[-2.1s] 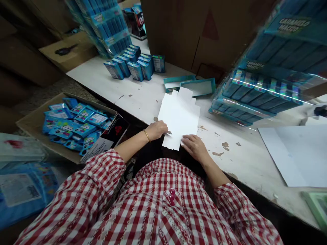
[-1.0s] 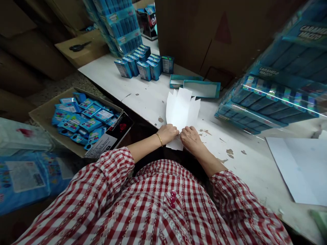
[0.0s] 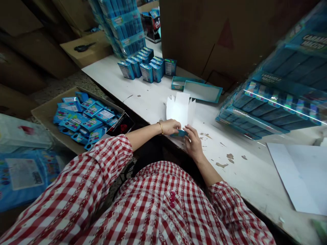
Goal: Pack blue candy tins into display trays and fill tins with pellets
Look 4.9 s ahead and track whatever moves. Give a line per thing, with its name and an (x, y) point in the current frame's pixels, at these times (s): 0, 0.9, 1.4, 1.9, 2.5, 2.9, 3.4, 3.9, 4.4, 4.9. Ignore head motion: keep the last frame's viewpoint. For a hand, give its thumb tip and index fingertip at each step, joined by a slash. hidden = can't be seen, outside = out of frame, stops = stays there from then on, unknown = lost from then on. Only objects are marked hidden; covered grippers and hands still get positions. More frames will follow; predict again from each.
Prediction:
blue and white cardboard display tray: (180, 114) (182, 120) (175, 130) (176, 144) (180, 146) (181, 147) stops
left hand: (177, 132)/(180, 131) (175, 142)/(175, 139) (166, 113)/(163, 111) (168, 125)/(172, 126) (174, 127)/(178, 126) (175, 128)/(177, 126) (176, 128)/(177, 127) stops
right hand: (188, 136)/(182, 128) (184, 141)/(185, 129) (171, 155)/(169, 157) (190, 122)/(187, 117) (192, 125)/(187, 117) (192, 125)/(188, 120) (188, 124)/(186, 119) (187, 123)/(188, 119) (191, 127)/(186, 124) (188, 125)/(185, 123)

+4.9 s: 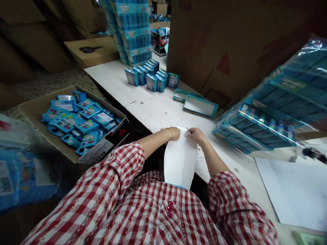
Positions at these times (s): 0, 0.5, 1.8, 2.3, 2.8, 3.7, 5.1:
blue and white cardboard display tray: (180, 159) (178, 159) (177, 160) (177, 160) (181, 147) (186, 135) (191, 140)
left hand: (179, 139)/(179, 137) (177, 137)/(178, 137) (178, 133)/(175, 130) (178, 136)/(175, 135) (178, 138)/(178, 127) (179, 145)/(175, 144) (185, 147)/(179, 143)
right hand: (187, 135)/(184, 134) (187, 138)/(181, 137) (187, 131)/(189, 129) (182, 139)/(180, 137) unknown

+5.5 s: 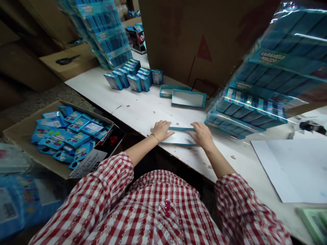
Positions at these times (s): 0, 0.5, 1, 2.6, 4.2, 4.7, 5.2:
blue and white cardboard display tray: (180, 137) (163, 129) (145, 121) stops
bunch of three blue candy tins: (139, 82) (139, 82) (139, 82) (138, 87) (144, 107) (145, 106) (142, 103)
left hand: (174, 132)/(171, 125) (150, 126)/(153, 126) (134, 117)/(132, 114) (138, 95)/(126, 79) (150, 119)/(134, 102) (149, 118)/(135, 104) (147, 119)/(133, 104)
right hand: (189, 133)/(190, 128) (174, 115)/(172, 115) (155, 77)/(155, 67) (141, 76)/(141, 77) (146, 96)/(145, 97) (146, 95)/(144, 100) (148, 80)/(148, 68)

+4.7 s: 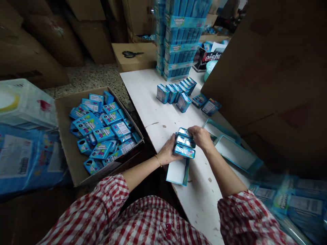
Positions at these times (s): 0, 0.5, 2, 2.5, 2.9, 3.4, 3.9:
blue candy tin: (211, 107) (209, 108) (182, 160) stops
blue candy tin: (184, 103) (184, 103) (184, 103) (183, 103) (206, 125) (181, 169) (183, 170)
left hand: (183, 160)/(174, 133) (181, 161)/(174, 135) (174, 162)/(176, 146) (176, 164)/(176, 146) (173, 168)/(172, 147) (175, 178)/(175, 154) (175, 172)/(174, 153)
right hand: (192, 132)/(187, 134) (203, 117)/(209, 104) (186, 171)/(183, 167) (182, 105)/(189, 97) (214, 131)/(217, 117) (186, 180)/(180, 171) (198, 104)/(206, 97)

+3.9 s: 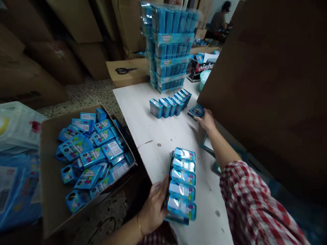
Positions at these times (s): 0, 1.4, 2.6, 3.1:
blue candy tin: (196, 112) (194, 140) outside (176, 229)
left hand: (171, 207)/(170, 181) (174, 206)/(171, 179) outside (162, 237)/(167, 229)
right hand: (195, 117)/(203, 108) (196, 142)/(198, 133) outside outside

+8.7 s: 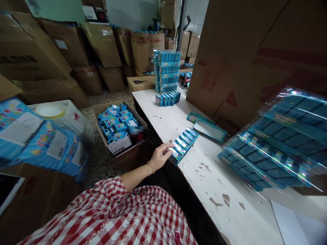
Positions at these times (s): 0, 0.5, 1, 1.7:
clear plastic wrapper: hidden hidden (208, 215) (181, 189)
left hand: (173, 151)/(174, 148) (173, 153)/(175, 151) (197, 227)/(205, 181) (181, 178)/(186, 164)

